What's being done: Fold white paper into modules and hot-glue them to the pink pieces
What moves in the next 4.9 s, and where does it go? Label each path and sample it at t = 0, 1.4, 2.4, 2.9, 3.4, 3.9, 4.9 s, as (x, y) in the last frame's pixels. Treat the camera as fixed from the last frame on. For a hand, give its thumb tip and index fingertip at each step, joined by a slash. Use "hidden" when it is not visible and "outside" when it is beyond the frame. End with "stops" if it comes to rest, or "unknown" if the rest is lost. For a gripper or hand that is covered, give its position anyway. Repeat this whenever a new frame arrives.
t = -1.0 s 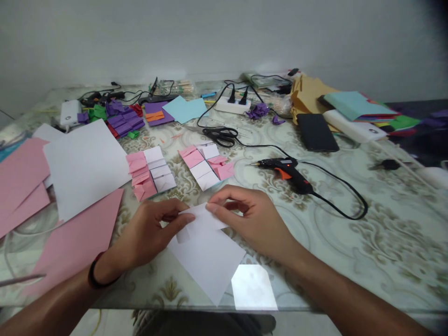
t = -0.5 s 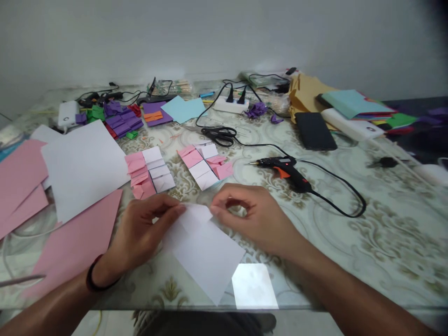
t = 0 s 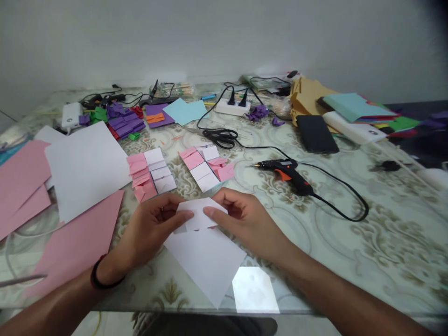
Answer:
small folded white paper: (198, 215) (197, 223) (197, 221) (197, 230) (190, 232) (195, 222) (197, 227)
left hand: (192, 211)/(189, 212) (192, 212)/(193, 217) (191, 215)/(194, 213) (195, 227)/(197, 232) (190, 220)/(187, 226) (191, 213)/(186, 218) (188, 212)/(190, 214)
right hand: (200, 213)/(210, 218) (201, 209)/(198, 205) (199, 215)/(201, 220) (200, 227)/(202, 234) (206, 214)/(206, 216) (200, 220)/(206, 225) (208, 217)/(196, 218)

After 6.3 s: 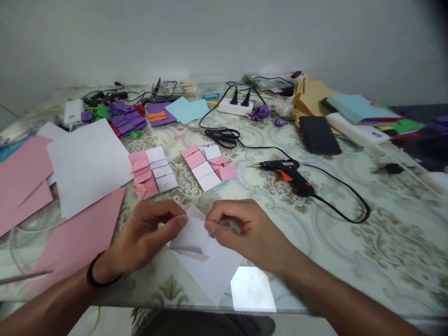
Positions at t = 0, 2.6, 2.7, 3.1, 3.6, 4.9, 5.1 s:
small folded white paper: (191, 234) (187, 212) (188, 218) (192, 232) (196, 222) (200, 225) (200, 225)
left hand: (186, 217)/(183, 234) (187, 213)/(196, 203) (189, 217)/(197, 204) (195, 228)/(199, 215) (194, 227)/(197, 216) (189, 213)/(188, 220) (189, 215)/(188, 220)

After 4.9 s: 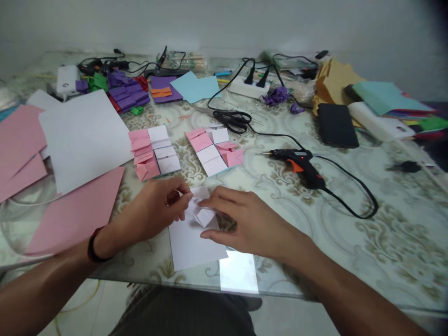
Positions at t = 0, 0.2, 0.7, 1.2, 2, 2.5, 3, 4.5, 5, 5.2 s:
small folded white paper: (202, 209) (202, 208) (199, 204) (198, 209) (195, 196) (195, 199) (195, 201) (197, 199) (199, 195) (200, 190)
left hand: (190, 196)/(189, 203) (190, 198)/(189, 203) (190, 196)/(187, 207) (190, 194)/(186, 203) (189, 197)/(187, 206) (192, 203)/(194, 194) (186, 202)/(197, 195) (190, 198)/(193, 200) (190, 200)/(196, 189) (194, 197)/(191, 190)
right hand: (202, 233)/(197, 207) (208, 222)/(198, 209) (214, 209)/(198, 197) (201, 228)/(205, 211) (207, 208)/(200, 202) (211, 197)/(206, 201) (211, 200)/(207, 201) (203, 199)/(204, 201) (203, 197)/(202, 197) (203, 191)/(210, 197)

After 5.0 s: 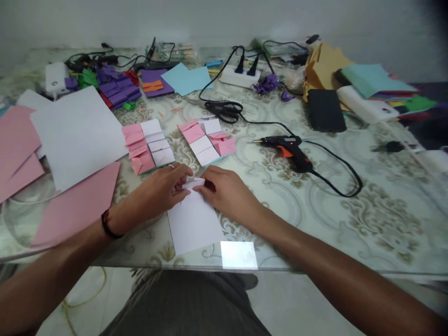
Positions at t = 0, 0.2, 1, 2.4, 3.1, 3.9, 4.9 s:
small folded white paper: (194, 185) (194, 180) (197, 179) (193, 175) (193, 179) (198, 174) (205, 181)
left hand: (186, 190)/(191, 180) (189, 187)/(186, 181) (190, 176)/(184, 179) (196, 174)/(190, 179) (200, 179)/(196, 186) (194, 166)/(192, 180) (195, 177)/(193, 174)
right hand: (198, 187)/(197, 187) (197, 181)/(204, 186) (201, 174)/(205, 174) (199, 175)/(209, 153) (197, 174)/(204, 181) (203, 169)/(215, 182) (196, 176)/(202, 184)

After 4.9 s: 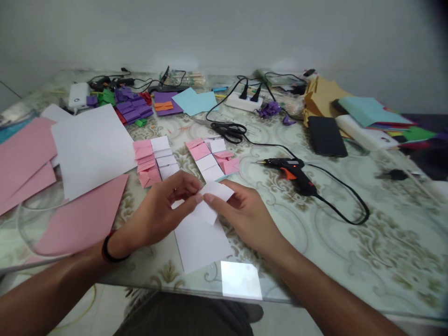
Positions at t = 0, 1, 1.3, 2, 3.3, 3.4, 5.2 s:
small folded white paper: (212, 201) (203, 202) (202, 209) (200, 200) (208, 199) (208, 198) (207, 210)
left hand: (202, 196)/(200, 193) (200, 201)/(205, 204) (200, 204)/(199, 209) (198, 192)/(192, 200) (200, 198)/(187, 214) (200, 198)/(187, 214) (203, 208)/(201, 220)
right hand: (203, 195)/(208, 203) (204, 199)/(204, 203) (202, 200)/(202, 197) (210, 199)/(210, 189) (212, 195)/(226, 212) (211, 195)/(225, 211) (205, 213)/(212, 214)

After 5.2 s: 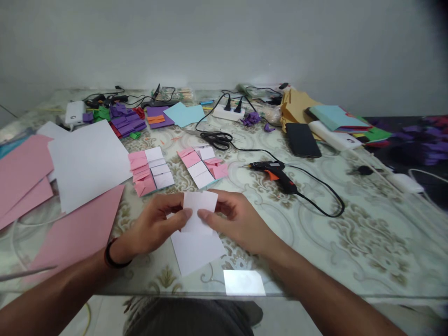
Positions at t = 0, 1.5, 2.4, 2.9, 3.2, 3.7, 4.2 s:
small folded white paper: (198, 212) (197, 207) (198, 199) (199, 200) (197, 198) (197, 200) (196, 203)
left hand: (195, 210)/(194, 222) (189, 205)/(175, 224) (184, 201)/(188, 200) (189, 213)/(195, 198) (188, 212)/(196, 202) (190, 208)/(191, 211) (191, 203)/(181, 212)
right hand: (197, 214)/(203, 216) (201, 204)/(210, 215) (213, 205)/(202, 200) (205, 210)/(200, 201) (203, 213)/(199, 201) (202, 202)/(205, 208) (199, 203)/(213, 213)

